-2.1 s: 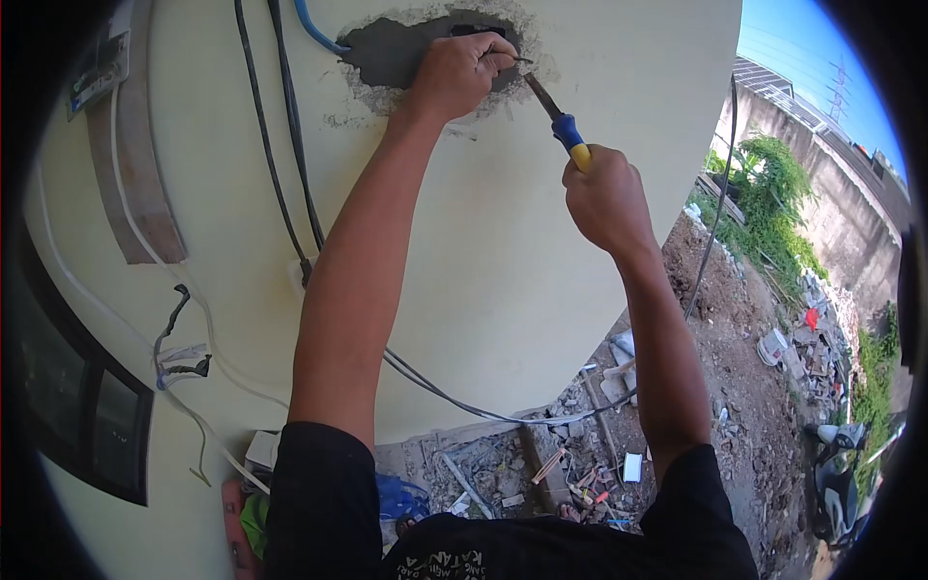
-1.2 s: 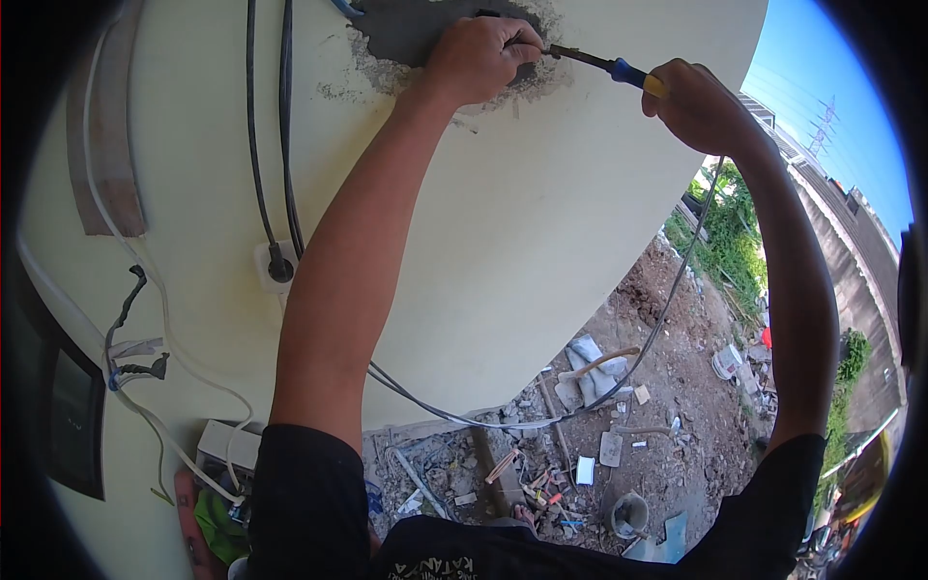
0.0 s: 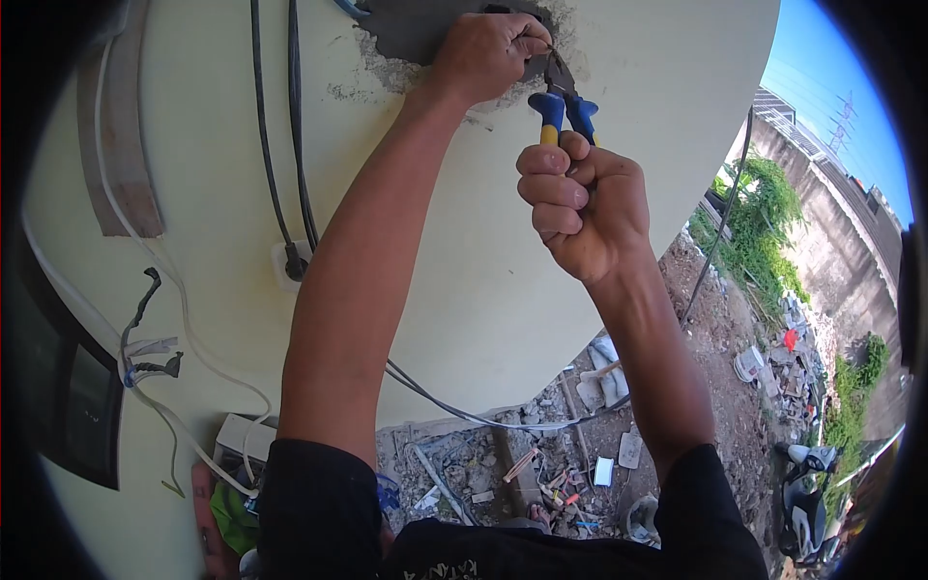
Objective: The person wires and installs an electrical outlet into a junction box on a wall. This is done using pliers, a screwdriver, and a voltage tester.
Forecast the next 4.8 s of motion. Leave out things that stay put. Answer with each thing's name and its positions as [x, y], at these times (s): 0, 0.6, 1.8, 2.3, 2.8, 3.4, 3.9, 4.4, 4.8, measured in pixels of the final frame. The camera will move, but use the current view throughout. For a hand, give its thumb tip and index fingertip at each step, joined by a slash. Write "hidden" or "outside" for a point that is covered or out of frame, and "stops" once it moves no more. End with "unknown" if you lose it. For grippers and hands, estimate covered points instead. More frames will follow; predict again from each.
blue and yellow pliers: [561, 101] [559, 115] [557, 14] [607, 86] [596, 85] [591, 66] [592, 62] [585, 76] [576, 135]
short electrical wire ends: [547, 46] [544, 51] [543, 36] [540, 30] [540, 30] [533, 31] stops
left hand: [548, 38]/[546, 35] [544, 45]/[543, 41] [555, 43]/[535, 38] [517, 33]/[532, 29] [528, 31]/[533, 27] [526, 32]/[541, 24] [529, 28]/[540, 23] [522, 34]/[532, 23] [529, 32]/[528, 25]
right hand: [568, 172]/[576, 145] [540, 181]/[547, 168] [565, 49]/[570, 40] [639, 134]/[627, 116] [631, 139]/[615, 117] [634, 107]/[625, 91] [633, 104]/[631, 96] [610, 123]/[607, 128] [568, 234]/[550, 225]

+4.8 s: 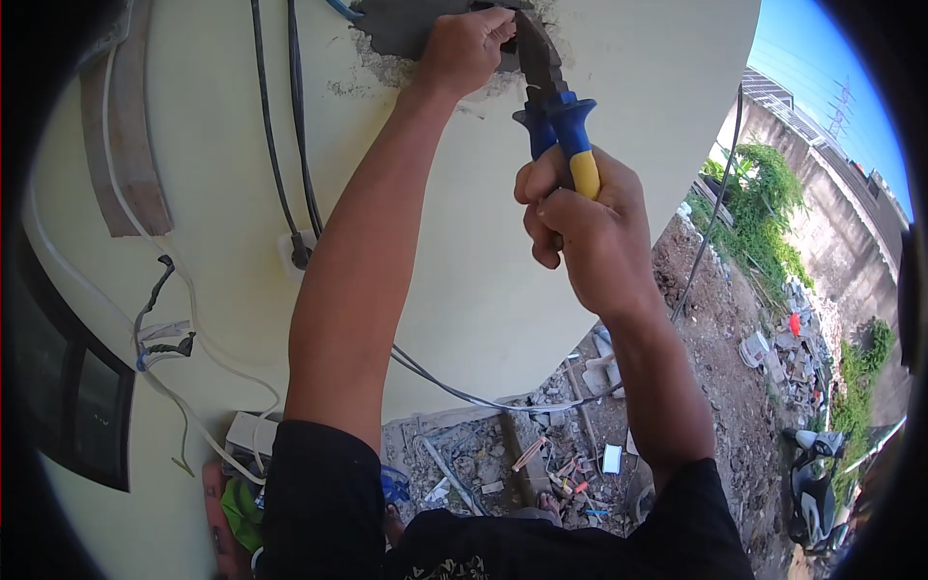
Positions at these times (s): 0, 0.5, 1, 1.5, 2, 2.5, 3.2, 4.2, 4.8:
blue and yellow pliers: [554, 113] outside outside outside outside [592, 20] [667, 254] [647, 467] [604, 452]
left hand: [514, 25]/[513, 19] [524, 24]/[521, 16] [511, 25]/[508, 27] [513, 28]/[510, 30] [512, 32]/[510, 31] [516, 28]/[517, 26] [512, 26]/[522, 15] [752, 461]/[725, 349] [624, 560]/[638, 435]
right hand: [552, 204]/[535, 196] outside/[640, 13] outside/[631, 5] outside outside/[618, 6] [645, 36]/[654, 42] [638, 323]/[639, 301] [624, 495]/[623, 487] [582, 486]/[571, 468]

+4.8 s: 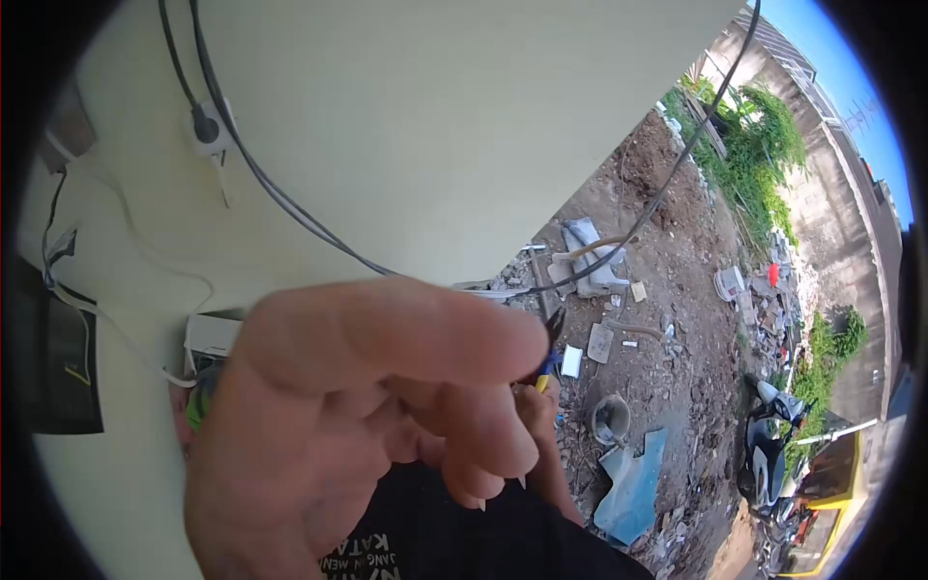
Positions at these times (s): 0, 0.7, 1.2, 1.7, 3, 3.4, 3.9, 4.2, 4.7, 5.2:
blue and yellow pliers: [548, 357] [520, 419] [527, 423] [284, 213] [233, 193] [201, 138] [142, 129] [87, 157] [117, 109] [222, 96]
outlet body with white cable stub: [212, 130] [212, 130] [212, 130] [212, 132] [158, 350] [133, 297] [67, 329] hidden [44, 314] [54, 407]
white square outlet cover: [212, 128] [212, 128] [212, 128] [212, 127] [156, 346] [131, 292] [65, 318] hidden [43, 303] [52, 403]
black plug with cord: [204, 128] [204, 128] [204, 128] [204, 128] [229, 257] [214, 201] [181, 194] [159, 212] [180, 169] [202, 123]
left hand: outside/[535, 349] [326, 381]/[328, 385] [305, 345]/[283, 344] [206, 145]/[193, 143] [178, 364]/[181, 220] [147, 300]/[170, 184] [75, 314]/[108, 195] [65, 396]/[62, 237] [40, 309]/[88, 167] [69, 430]/[78, 231]
right hand: [519, 394]/[508, 371] [523, 429]/[524, 431] [526, 424]/[530, 420] [249, 234]/[269, 228] [192, 320]/[193, 271] [162, 259]/[172, 230] [87, 283]/[116, 280] [41, 351]/[61, 323] [59, 258]/[81, 237] [171, 143]/[201, 144]

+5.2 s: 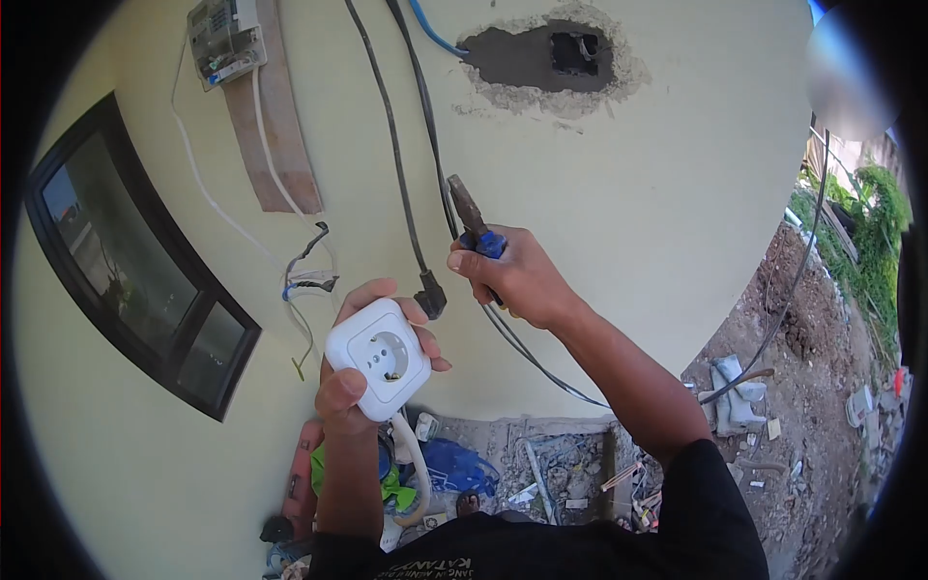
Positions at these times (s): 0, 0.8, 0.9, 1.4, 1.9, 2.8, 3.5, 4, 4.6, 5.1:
blue and yellow pliers: [480, 236] [648, 553] [646, 555] [654, 545] [654, 545] [654, 545] hidden hidden hidden hidden
outlet body with white cable stub: [378, 361] [589, 505] [603, 502] [625, 490] [652, 459] [620, 481] [604, 445] [611, 432] [616, 427] [612, 421]
white square outlet cover: [378, 358] [591, 504] [604, 502] [626, 490] [653, 458] [622, 481] [605, 444] [612, 430] [616, 425] [613, 420]
yellow and black screwdriver: hidden [639, 514] [639, 514] [639, 514] [684, 516] [655, 536] [674, 425] [676, 403] [683, 395] [677, 392]
left hand: [356, 381]/[393, 284] [610, 494]/[604, 506] [623, 489]/[617, 501] [633, 467]/[637, 484] [656, 433]/[668, 451] [630, 463]/[636, 473] [589, 402]/[631, 432] [590, 389]/[639, 415] [594, 389]/[640, 407] [580, 385]/[630, 396]
right hand: [456, 259]/[469, 265] [651, 547]/[647, 557] [648, 549]/[645, 558] [640, 510]/[645, 514] [690, 516]/[691, 513] [667, 540]/[663, 542] [673, 436]/[703, 402] [694, 397]/[706, 365] [699, 388]/[713, 352] [696, 388]/[712, 356]

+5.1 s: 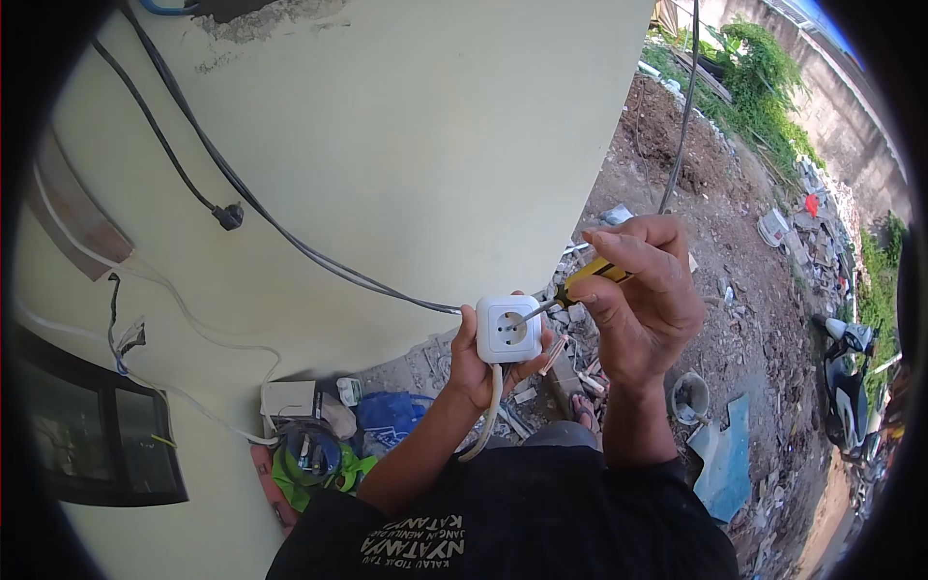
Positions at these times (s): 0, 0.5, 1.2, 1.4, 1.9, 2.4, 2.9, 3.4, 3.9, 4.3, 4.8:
outlet body with white cable stub: [509, 329] [515, 330] [515, 331] [515, 332] [508, 333] [508, 329] [512, 324] [521, 326] [588, 346] [569, 379] [554, 377]
white square outlet cover: [509, 328] [515, 329] [515, 329] [514, 330] [507, 332] [508, 328] [511, 323] [521, 324] [597, 339] [634, 352] [590, 354]
yellow and black screwdriver: [567, 293] [566, 294] [562, 294] [564, 294] [550, 294] [550, 293] [560, 271] [558, 319] hidden hidden hidden
left hand: [452, 305]/[517, 294] [470, 302]/[524, 294] [482, 309]/[521, 295] [485, 313]/[522, 301] [477, 317]/[516, 307] [478, 310]/[519, 300] [476, 301]/[523, 293] [485, 303]/[530, 294] [563, 320]/[597, 324] [558, 358]/[575, 371] [540, 362]/[555, 373]
right hand: [594, 284]/[603, 232] [613, 283]/[602, 234] [587, 279]/[587, 237] [574, 302]/[588, 235] [572, 283]/[566, 243] [579, 272]/[569, 235] [581, 262]/[586, 200] [534, 357]/[541, 278] [601, 367]/[616, 315] [630, 371]/[645, 345] [585, 362]/[597, 353]

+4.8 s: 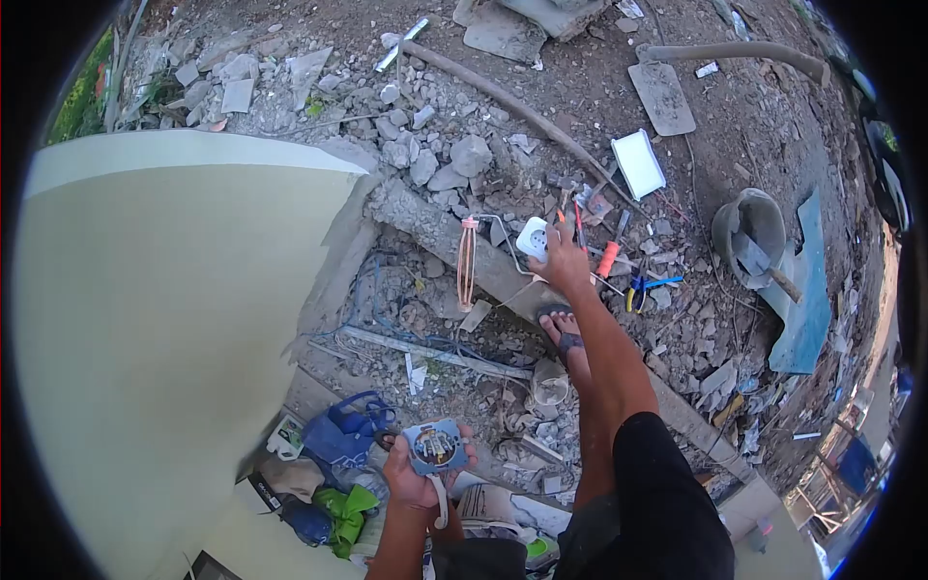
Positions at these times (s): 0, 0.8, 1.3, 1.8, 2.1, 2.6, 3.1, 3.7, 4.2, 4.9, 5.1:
outlet body with white cable stub: [434, 447] [428, 465] hidden hidden hidden hidden hidden hidden hidden hidden hidden
left hand: [383, 438]/[440, 419] [349, 456]/[446, 425] unknown
right hand: [534, 259]/[551, 228] [633, 262]/[637, 248] unknown

